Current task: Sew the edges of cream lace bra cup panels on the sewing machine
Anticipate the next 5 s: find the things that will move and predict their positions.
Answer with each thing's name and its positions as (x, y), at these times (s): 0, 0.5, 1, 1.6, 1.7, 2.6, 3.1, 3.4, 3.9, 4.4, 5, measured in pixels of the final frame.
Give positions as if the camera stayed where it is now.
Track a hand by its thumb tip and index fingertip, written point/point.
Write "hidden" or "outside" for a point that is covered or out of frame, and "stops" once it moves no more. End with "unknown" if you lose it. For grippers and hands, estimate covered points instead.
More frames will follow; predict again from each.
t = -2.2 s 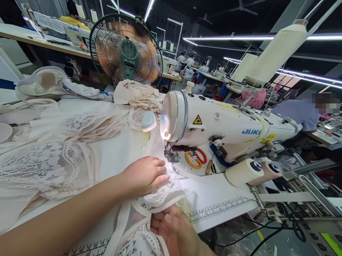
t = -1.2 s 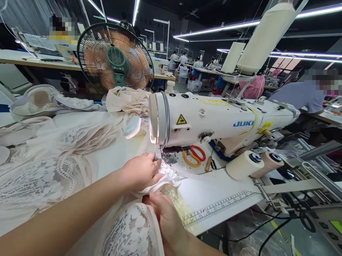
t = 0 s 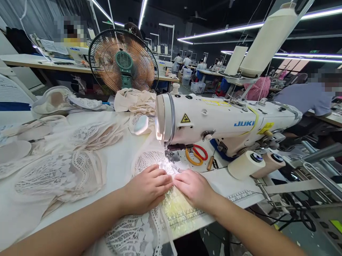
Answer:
cream lace bra panel: (144, 196) (145, 184) (143, 180) (146, 179) (146, 178) (152, 179) (152, 177) (152, 176) (154, 170) (154, 163) (153, 153)
left hand: (166, 195)/(175, 188) (164, 177)/(171, 174) (162, 165)/(167, 164) (161, 178)/(161, 175) (158, 179)/(156, 180) (148, 172)/(159, 166) (156, 165)/(161, 161) (155, 161)/(161, 158) (153, 193)/(153, 164) (152, 180)/(151, 152) (152, 164)/(149, 142)
right hand: (179, 186)/(173, 185) (179, 184)/(173, 178) (179, 184)/(174, 180) (180, 184)/(176, 183) (181, 186)/(175, 183) (173, 183)/(175, 191) (173, 181)/(178, 186) (172, 178)/(174, 183) (173, 186)/(173, 185) (171, 181)/(168, 171) (167, 180)/(169, 165)

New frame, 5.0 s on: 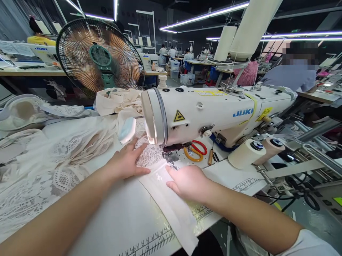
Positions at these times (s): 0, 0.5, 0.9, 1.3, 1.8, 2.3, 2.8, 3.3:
cream lace bra panel: (150, 156) (146, 154) (146, 153) (143, 147) (142, 145) (140, 144) (138, 142) (137, 140)
left hand: (149, 170)/(144, 146) (170, 202)/(170, 186) (173, 217)/(174, 198) (164, 200)/(170, 188) (158, 183)/(165, 175) (161, 185)/(159, 193) (162, 182)/(166, 179) (155, 170)/(161, 169)
right hand: (168, 184)/(168, 167) (205, 229)/(197, 220) (200, 226)/(195, 218) (192, 213)/(190, 207) (182, 197)/(179, 189) (178, 194)/(173, 180) (176, 192)/(171, 175) (166, 186)/(168, 164)

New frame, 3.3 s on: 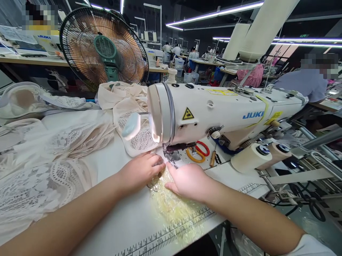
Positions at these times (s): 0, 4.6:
cream lace bra panel: (139, 137) (125, 103)
cream lace bra panel: (37, 191) outside
left hand: (156, 168)/(162, 168) outside/(91, 241)
right hand: (166, 186)/(169, 163) outside

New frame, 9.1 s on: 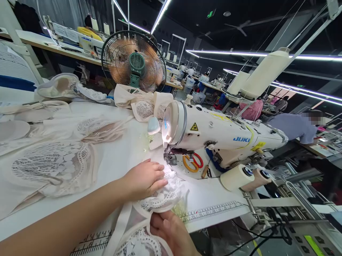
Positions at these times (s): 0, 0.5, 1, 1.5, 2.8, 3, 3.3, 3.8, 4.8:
cream lace bra panel: (147, 210) (148, 205) (147, 194) (145, 190) (138, 190) (138, 185) (138, 179) (139, 173) (139, 172)
left hand: (165, 180)/(161, 182) (166, 183)/(165, 175) (165, 173)/(163, 168) (152, 178)/(160, 162) (162, 187)/(167, 186) (161, 180)/(167, 179) (159, 171)/(164, 172) (158, 162)/(162, 162) (158, 163)/(152, 166)
right hand: (164, 227)/(142, 202) (161, 217)/(141, 198) (153, 207)/(137, 190) (164, 204)/(151, 203) (174, 185)/(167, 181) (174, 185)/(167, 179) (174, 186)/(166, 180) (176, 187)/(166, 179) (174, 188)/(168, 173)

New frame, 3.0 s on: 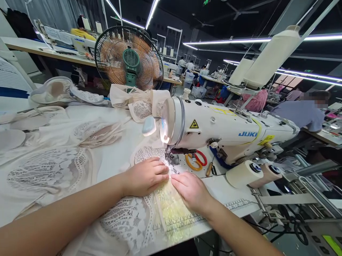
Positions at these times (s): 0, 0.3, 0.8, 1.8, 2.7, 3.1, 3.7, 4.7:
cream lace bra panel: (139, 188) (139, 182) (140, 176) (139, 176) (151, 180) (152, 179) (151, 177) (151, 163)
left hand: (163, 182)/(169, 180) (160, 173)/(166, 173) (159, 163)/(163, 162) (158, 165)/(152, 168) (148, 173)/(160, 164) (148, 173)/(159, 165) (153, 169)/(161, 162) (144, 181)/(148, 152)
right hand: (177, 187)/(169, 181) (177, 188)/(169, 181) (179, 188)/(169, 180) (176, 190)/(170, 175) (173, 184)/(167, 182) (173, 185)/(168, 180) (173, 181)/(168, 178) (178, 186)/(172, 182)

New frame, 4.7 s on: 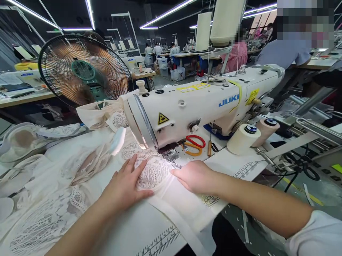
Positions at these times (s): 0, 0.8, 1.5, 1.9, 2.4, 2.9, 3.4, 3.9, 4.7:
cream lace bra panel: (150, 171) (149, 162) (146, 162) (143, 156) (140, 150) (139, 147) (137, 149) stops
left hand: (150, 190)/(143, 161) (144, 170)/(138, 150) (171, 196)/(164, 178) (164, 186)/(161, 173) (157, 174)/(156, 164) (152, 163)/(151, 156) (160, 173)/(164, 168) (166, 184)/(170, 176) (162, 172)/(163, 165)
right hand: (184, 180)/(177, 179) (182, 182)/(177, 179) (206, 209)/(201, 208) (199, 203)/(198, 202) (189, 193)/(188, 191) (181, 184)/(179, 179) (176, 181)/(175, 175) (177, 181)/(171, 171) (177, 181)/(172, 171)

